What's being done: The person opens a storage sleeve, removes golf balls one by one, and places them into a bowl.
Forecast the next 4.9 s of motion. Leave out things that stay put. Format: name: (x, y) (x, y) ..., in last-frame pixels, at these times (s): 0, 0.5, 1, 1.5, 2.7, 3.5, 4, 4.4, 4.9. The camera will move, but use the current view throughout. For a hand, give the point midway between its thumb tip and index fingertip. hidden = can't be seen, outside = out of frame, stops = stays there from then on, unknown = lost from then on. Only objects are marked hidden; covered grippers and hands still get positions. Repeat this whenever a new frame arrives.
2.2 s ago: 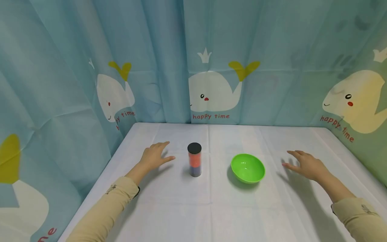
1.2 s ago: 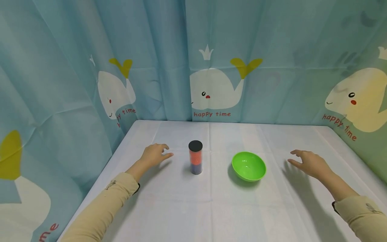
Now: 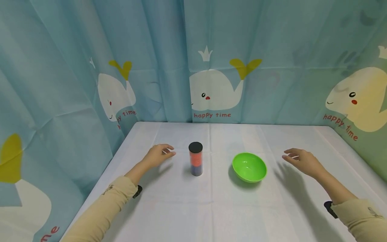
black tube cap: (195, 147) (195, 147) (195, 147) (195, 147) (195, 147) (195, 147) (195, 147) (199, 145) (209, 145)
orange golf ball: (196, 155) (196, 155) (196, 155) (196, 155) (196, 155) (195, 155) (196, 155) (199, 153) (205, 151)
left hand: (174, 152) (178, 152) (180, 152) (183, 155) (193, 152) (200, 157) (200, 158) (203, 155) (209, 154)
right hand: (284, 156) (279, 153) (274, 152) (266, 152) (243, 150) (232, 147) (225, 148) (224, 146) (220, 146)

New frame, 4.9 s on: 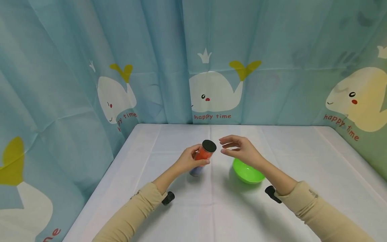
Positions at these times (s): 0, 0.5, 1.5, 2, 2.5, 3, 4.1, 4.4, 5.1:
black tube cap: (209, 146) (215, 148) (219, 151) (219, 152) (219, 149) (219, 151) (221, 147) (222, 148) (223, 153)
left hand: (209, 155) (214, 157) (216, 160) (216, 161) (216, 158) (216, 160) (214, 158) stops

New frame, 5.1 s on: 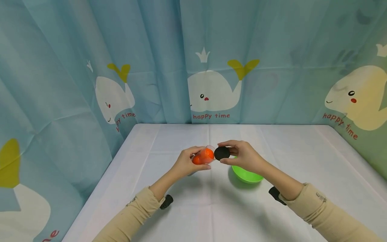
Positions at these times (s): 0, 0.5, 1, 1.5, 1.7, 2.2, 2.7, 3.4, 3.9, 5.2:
black tube cap: (222, 153) (224, 155) (224, 160) (219, 170) (217, 173) (213, 180) (212, 184) (213, 189) stops
orange golf ball: (207, 155) (206, 156) (202, 156) (200, 157) (200, 157) (199, 157) (198, 159) (201, 159) stops
left hand: (210, 159) (209, 158) (205, 159) stops
right hand: (220, 154) (221, 156) (221, 162) (216, 172) (214, 175) (211, 182) (210, 186) (210, 191) (210, 191) (213, 173)

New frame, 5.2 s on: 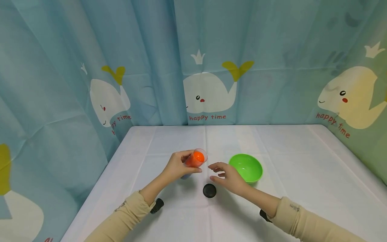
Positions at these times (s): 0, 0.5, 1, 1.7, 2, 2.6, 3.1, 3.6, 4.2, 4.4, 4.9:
clear plastic ball tube: (193, 162) (192, 162) (195, 162) (198, 160) (199, 158) (200, 158) (200, 154) (199, 152) stops
orange golf ball: (198, 158) (197, 158) (201, 159) (205, 156) (208, 156) (208, 157) (210, 155) (208, 154) (210, 152) (213, 153) (215, 151)
left hand: (201, 162) (200, 162) (204, 161) (207, 159) (209, 158) (209, 158) (210, 157) (208, 156) (207, 154) stops
right hand: (210, 173) (212, 166) (216, 158) (219, 149) (219, 148) (219, 152) (219, 153) (217, 153) stops

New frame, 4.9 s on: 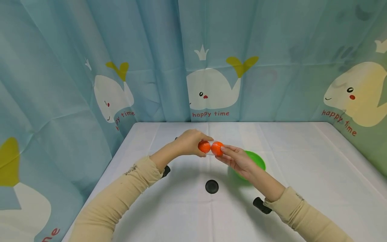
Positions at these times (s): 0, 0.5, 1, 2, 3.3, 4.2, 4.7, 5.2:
clear plastic ball tube: (203, 147) (201, 148) (200, 151) (199, 155) (194, 159) (193, 163) stops
orange golf ball: (218, 149) (219, 148) (221, 148) (228, 148) (241, 150) (244, 150) (243, 155) (242, 160)
left hand: (210, 149) (209, 150) (208, 151) (207, 154) (201, 155) (200, 160) stops
right hand: (219, 148) (221, 148) (222, 147) (230, 146) (243, 149) (244, 151) (243, 156) (241, 161)

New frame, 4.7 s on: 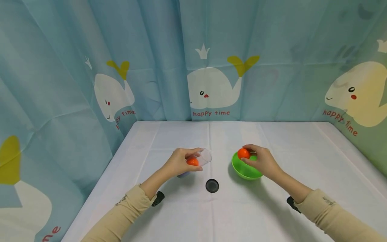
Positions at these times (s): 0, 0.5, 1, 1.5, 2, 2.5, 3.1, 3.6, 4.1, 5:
orange golf ball: (244, 155) (243, 160) (242, 163) (242, 166) stops
right hand: (243, 155) (241, 160) (241, 166) (241, 169) (241, 169) (241, 165) (243, 156) (244, 149) (238, 147) (230, 146)

